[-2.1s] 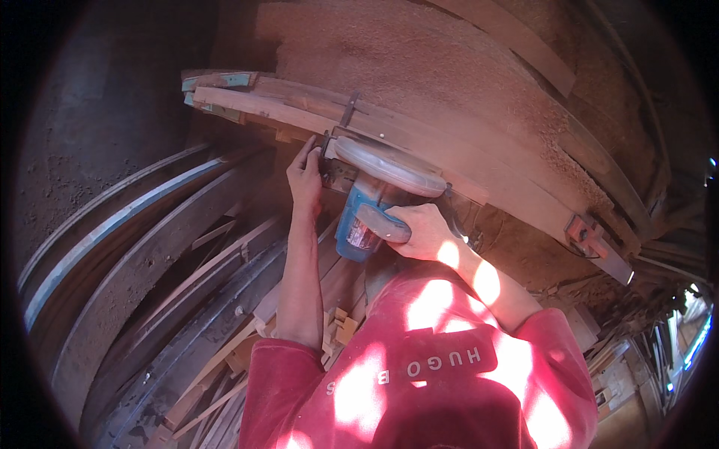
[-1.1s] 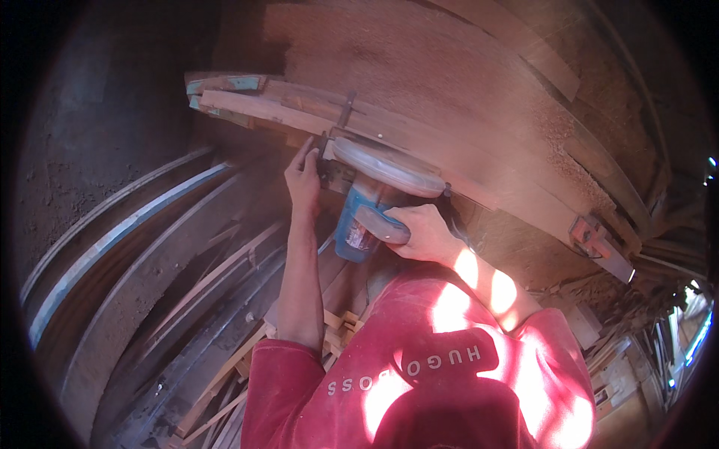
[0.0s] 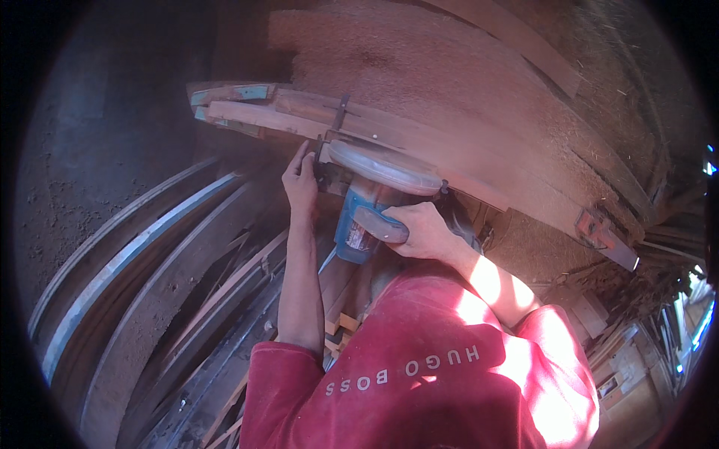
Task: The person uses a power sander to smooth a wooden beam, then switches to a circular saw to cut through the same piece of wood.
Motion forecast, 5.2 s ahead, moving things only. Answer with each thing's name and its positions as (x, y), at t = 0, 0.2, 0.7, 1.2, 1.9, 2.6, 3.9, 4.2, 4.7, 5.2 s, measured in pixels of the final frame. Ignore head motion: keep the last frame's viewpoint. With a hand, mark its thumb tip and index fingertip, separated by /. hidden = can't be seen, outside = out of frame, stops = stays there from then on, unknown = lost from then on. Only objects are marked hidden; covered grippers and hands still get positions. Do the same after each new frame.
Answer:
blue circular saw: (373, 193) (366, 193) (350, 189) (347, 189) (344, 193) (339, 193) (312, 188) (306, 188) (297, 187) (330, 236)
left hand: (311, 154)/(308, 142) (305, 155)/(303, 143) (291, 152)/(290, 141) (288, 154)/(285, 142) (285, 157)/(280, 146) (280, 156)/(276, 146) (252, 153)/(252, 144) (245, 150)/(248, 140) (238, 147)/(239, 138) (247, 220)/(219, 204)
right hand: (389, 241)/(384, 221) (382, 239)/(379, 221) (365, 237)/(361, 213) (361, 237)/(355, 214) (358, 243)/(351, 216) (351, 244)/(345, 218) (316, 241)/(318, 222) (309, 240)/(314, 221) (300, 239)/(305, 220) (367, 275)/(357, 255)

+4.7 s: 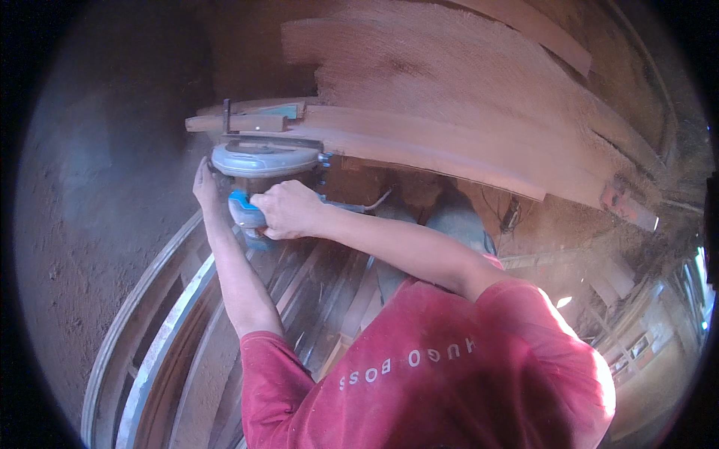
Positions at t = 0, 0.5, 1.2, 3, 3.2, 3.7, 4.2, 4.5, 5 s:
blue circular saw: (262, 182) (285, 218) (600, 296) (492, 266) (495, 271) (521, 283) (499, 285) (504, 284) (624, 268)
wooden beam: (365, 137) (365, 137) (417, 175) (356, 85) (392, 94) stops
left hand: (206, 161)/(207, 153) (195, 216)/(176, 209) (400, 190)/(402, 161) (392, 104)/(400, 97) (386, 93)/(389, 86) unknown
right hand: (263, 229)/(266, 209) (338, 255)/(318, 233) (574, 309)/(583, 303) (477, 275)/(484, 280) (474, 284)/(492, 282) (500, 277)/(506, 281) (481, 274)/(482, 279) (494, 286)/(485, 290) (600, 270)/(605, 271)

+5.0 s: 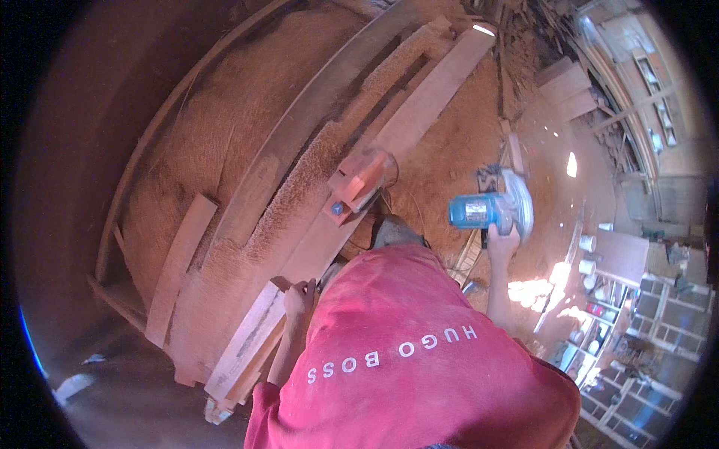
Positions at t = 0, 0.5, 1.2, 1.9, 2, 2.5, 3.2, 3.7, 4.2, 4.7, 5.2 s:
blue circular saw: (497, 208) (434, 103) (416, 110) (384, 148) stops
wooden beam: (245, 341) (245, 341) (245, 341) (242, 357) (243, 358) (269, 352) (258, 361) (226, 433) (229, 427) (241, 409) (246, 404)
left hand: (313, 284)/(310, 285) (359, 306)/(357, 307) (375, 290)/(366, 294) (270, 319)/(253, 308) (272, 317)/(258, 305) (325, 300)/(305, 283) (295, 331)/(298, 322) outside/(243, 443) (259, 445)/(245, 438) (275, 421)/(265, 410) (279, 422)/(269, 412)
right hand: (492, 223)/(501, 213) (457, 131)/(443, 121) (444, 108)/(431, 99) (391, 173)/(365, 161) (389, 175)/(364, 160) (388, 168)/(376, 161) (386, 171)/(378, 161) (380, 175)/(376, 168) (315, 202)/(302, 194) (252, 417)/(244, 421) (255, 408)/(253, 414)

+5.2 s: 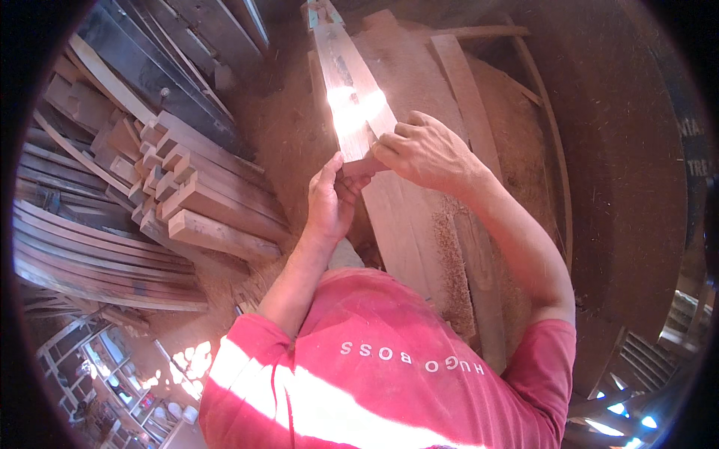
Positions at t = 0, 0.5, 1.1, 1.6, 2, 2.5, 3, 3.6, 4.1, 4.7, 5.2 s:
orange electric planer: (429, 330) (429, 330) (429, 330) (429, 330) (429, 330) (431, 331) (403, 239) (376, 194) (348, 107) (379, 202) (347, 101)
wooden beam: (354, 101) (357, 94) (370, 55) (376, 115) (377, 148) (353, 116) stops
thin wood offcut strip: (372, 95) (439, 7) hidden hidden hidden hidden hidden hidden hidden hidden hidden
left hand: (334, 155)/(355, 156) (338, 150)/(350, 148) (319, 79)/(341, 68) (322, 128)/(339, 129) (344, 190)/(348, 193) (318, 234)/(313, 235) (314, 243)/(312, 244) (322, 224)/(320, 221) (354, 237)/(352, 230) (368, 282)/(376, 273) (313, 213)/(309, 221)
right hand: (389, 162)/(382, 148) (489, 12)/(489, 5) (495, 324)/(499, 321) (443, 367)/(454, 362) (441, 361)/(443, 354) (430, 355)/(434, 349) (415, 252)/(407, 258) (381, 210)/(381, 215) (349, 85)/(347, 101) (388, 218)/(384, 225) (338, 75)/(336, 62)

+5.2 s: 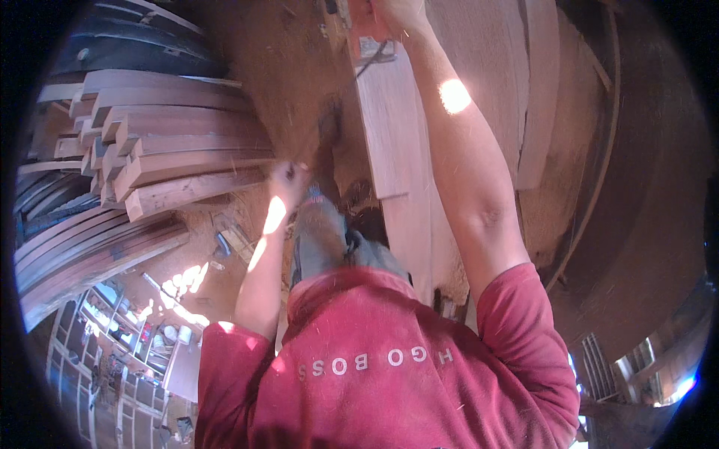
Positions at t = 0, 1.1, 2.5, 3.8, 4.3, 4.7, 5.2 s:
orange electric planer: (368, 20) (364, 10) (358, 16) outside (387, 193) (371, 65) outside
left hand: (303, 166)/(296, 174) (296, 168)/(295, 177) (286, 168)/(285, 176) (278, 86)/(279, 99) (284, 190)/(279, 192) (272, 167)/(267, 171) (299, 89)/(299, 98)

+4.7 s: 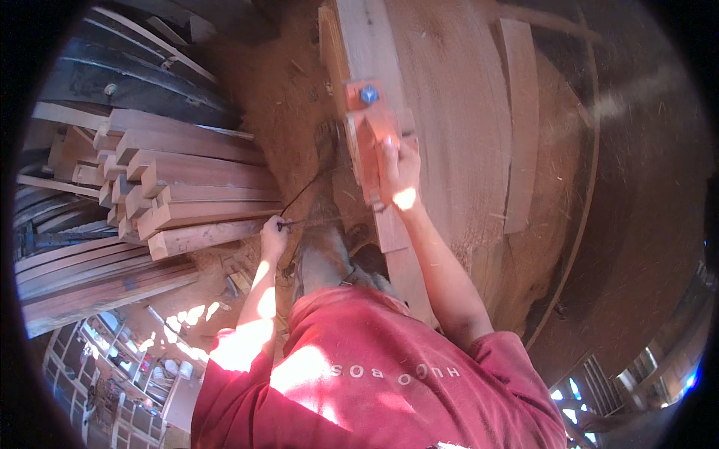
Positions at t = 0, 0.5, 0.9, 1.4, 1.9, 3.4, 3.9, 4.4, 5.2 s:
orange electric planer: (377, 140) outside (381, 130) (380, 131) outside (388, 95) (384, 55) (380, 11) outside
left hand: (287, 221)/(283, 224) (313, 153)/(313, 161) (286, 206)/(284, 208) (292, 217)/(289, 217) (305, 158)/(307, 164) (282, 198)/(281, 203) (287, 191)/(287, 195) (290, 172)/(290, 178) (302, 161)/(302, 167)
right hand: (382, 142)/(376, 153) outside (392, 127)/(385, 145) (392, 123)/(383, 141) outside (397, 89)/(390, 89) (393, 42)/(385, 56) outside outside

